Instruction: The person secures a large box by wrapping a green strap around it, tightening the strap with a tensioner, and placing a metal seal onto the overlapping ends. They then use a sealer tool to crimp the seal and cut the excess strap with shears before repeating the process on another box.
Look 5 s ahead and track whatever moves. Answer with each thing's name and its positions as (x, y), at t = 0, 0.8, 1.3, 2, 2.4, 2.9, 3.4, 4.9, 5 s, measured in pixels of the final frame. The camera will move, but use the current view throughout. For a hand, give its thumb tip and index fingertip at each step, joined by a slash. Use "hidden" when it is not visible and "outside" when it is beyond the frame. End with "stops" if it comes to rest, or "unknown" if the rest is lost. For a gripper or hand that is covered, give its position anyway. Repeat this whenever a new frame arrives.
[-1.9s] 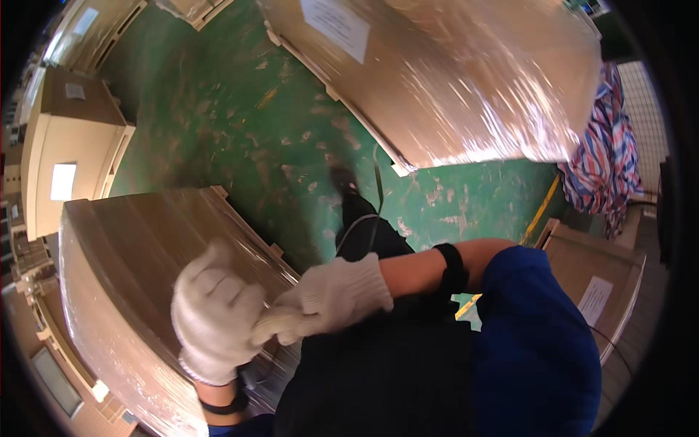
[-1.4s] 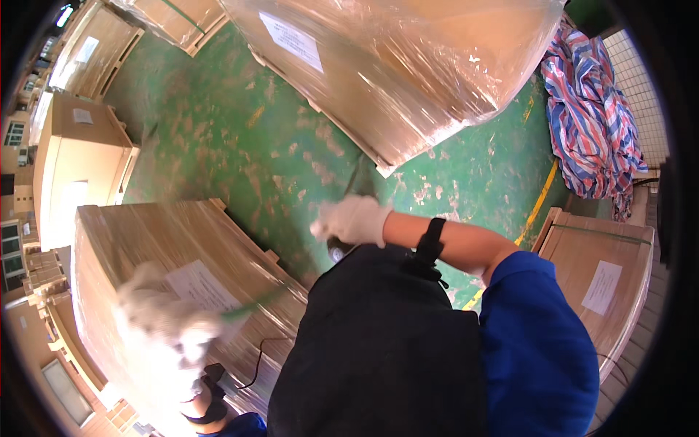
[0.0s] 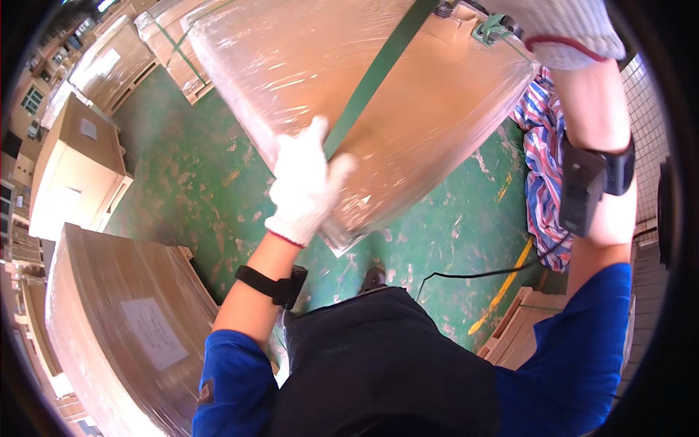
green plastic strap: (377, 74) (532, 75) (535, 64) (507, 46) (515, 53) (511, 47) (509, 46) (516, 49) (515, 50)
left hand: (329, 165)/(314, 126) (272, 184)/(270, 169) (468, 87)/(458, 79) (506, 43)/(501, 36) (513, 52)/(510, 45) (511, 47)/(507, 43) (511, 44)/(506, 40) (535, 65)/(531, 50) (529, 66)/(525, 50)

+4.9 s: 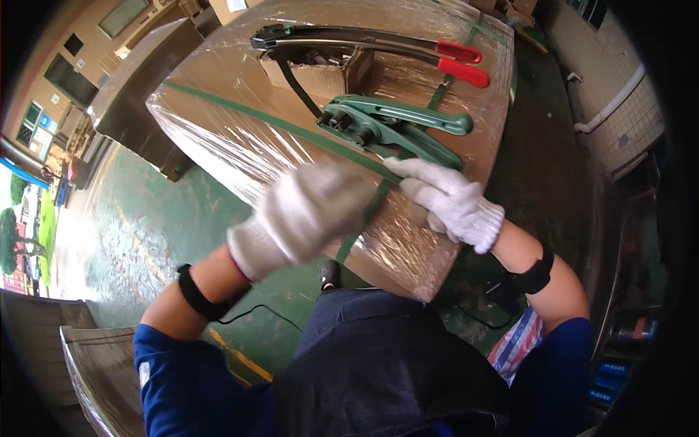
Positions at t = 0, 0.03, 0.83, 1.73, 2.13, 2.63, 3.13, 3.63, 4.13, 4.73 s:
green plastic strap: (333, 147) (341, 150) (341, 144) (341, 139) (342, 140) (345, 137) (363, 130) (368, 163) (372, 171) (380, 180)
green strap tensioner: (388, 129) (388, 129) (380, 134) (377, 135) (369, 120) (377, 135) (374, 137) (365, 155) (335, 143) (337, 133)
left hand: (353, 219)/(374, 189) (327, 195)/(343, 164) (325, 150)/(333, 105) (325, 152)/(335, 98) (329, 150)/(341, 100) (325, 151)/(342, 105) (325, 148)/(347, 107) (307, 166)/(333, 127) (293, 155)/(298, 122) (301, 168)/(300, 111)
right hand: (405, 186)/(389, 168) (409, 186)/(392, 168) (430, 176)/(431, 158) (422, 151)/(431, 120) (393, 93)/(399, 72) (425, 163)/(425, 126) (438, 150)/(435, 130) (443, 201)/(438, 171) (448, 190)/(446, 200) (465, 224)/(460, 223)

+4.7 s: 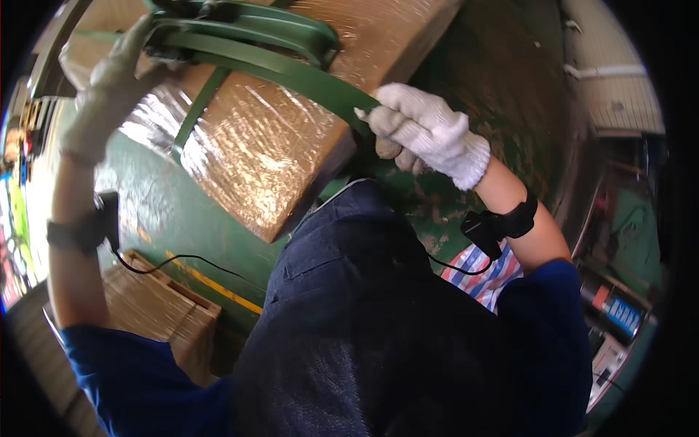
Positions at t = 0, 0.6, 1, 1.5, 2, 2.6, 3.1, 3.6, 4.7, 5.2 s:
green plastic strap: (278, 70) (119, 41) (119, 41) (119, 41) (119, 41) (119, 41) (119, 41) (128, 22) (143, 30) (179, 42)
green strap tensioner: (224, 24) (195, 49) (199, 28) (189, 43) (168, 30) (190, 17) (190, 17) (190, 17) (190, 17) (280, 52)
left hand: (172, 74)/(166, 14) (344, 97)/(295, 37) (363, 99)/(316, 49) (310, 136)/(300, 77) (263, 136)/(278, 68) (46, 315)/(39, 303) (57, 184)/(48, 169) (72, 56)/(71, 43) (94, 26)/(99, 12) (154, 43)/(168, 24)
right hand: (375, 125)/(372, 123) outside (228, 44)/(229, 42) (210, 70)/(207, 58) (188, 28)/(162, 8) unknown

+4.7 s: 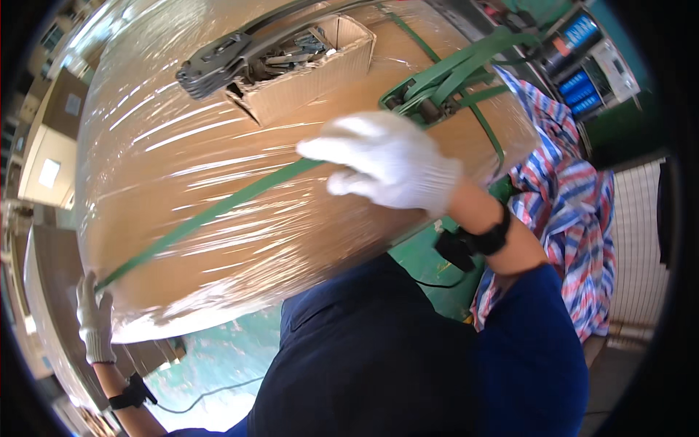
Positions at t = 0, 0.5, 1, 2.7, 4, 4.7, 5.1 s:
green plastic strap: (246, 194) (336, 154) (238, 205) (344, 157) (245, 200) (319, 155) (316, 160)
green strap tensioner: (442, 85) (412, 100) (426, 85) (401, 108) (391, 105) stops
left hand: (105, 292)/(94, 272) (312, 174)/(299, 151) (367, 166)/(340, 139) (324, 168)/(313, 168) (327, 162)/(317, 154) (305, 171)/(285, 166) (303, 178)/(289, 163)
right hand: (341, 167)/(320, 139) (483, 24)/(464, 24) outside (472, 9)/(446, 14) (322, 62)/(307, 74) (309, 119)/(294, 117) (311, 144)/(297, 139)

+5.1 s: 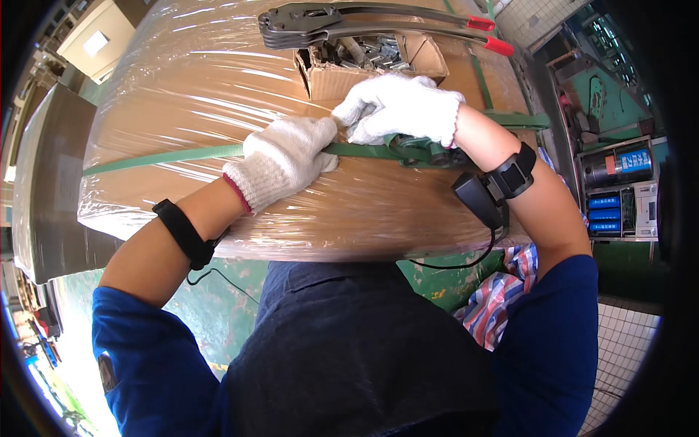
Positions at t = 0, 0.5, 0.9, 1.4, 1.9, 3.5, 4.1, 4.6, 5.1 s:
green plastic strap: (349, 150) (336, 146) (376, 153) (337, 154) (329, 148) (225, 146) stops
red-handled strap sealer: (371, 22) (371, 22) (371, 22) (371, 22) (371, 22) (376, 28) (413, 118) (562, 202) (281, 112)
small metal seal: (340, 122) (344, 146) (354, 148) (360, 148) stops
small metal seal: hidden hidden hidden hidden (327, 124) (320, 150) stops
left hand: (330, 159)/(325, 140) (333, 156)/(326, 137) (344, 161)/(323, 154) (323, 163)/(307, 149) (310, 157)/(295, 145) (285, 102)/(286, 77) (300, 81)/(349, 34) (303, 109)/(287, 91) (197, 391)/(186, 386)
right hand: (354, 134)/(344, 123) (360, 156)/(364, 145) (417, 74)/(404, 68) (412, 69)/(396, 69) (346, 128)/(331, 123) (423, 15)/(405, 28) outside unknown

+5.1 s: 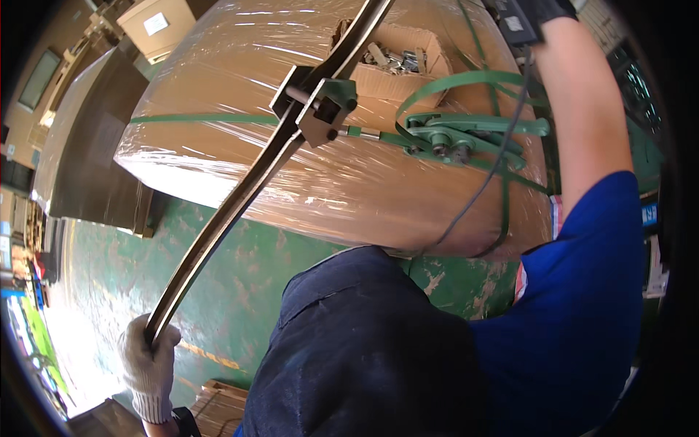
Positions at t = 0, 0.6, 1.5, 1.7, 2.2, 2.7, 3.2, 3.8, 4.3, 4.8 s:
red-handled strap sealer: (313, 106) (331, 114) (302, 146) (270, 248) (329, 121) (348, 115) (381, 116) (344, 144) (358, 148) (332, 135)
left hand: (168, 330)/(159, 322) (212, 375)/(195, 363) unknown

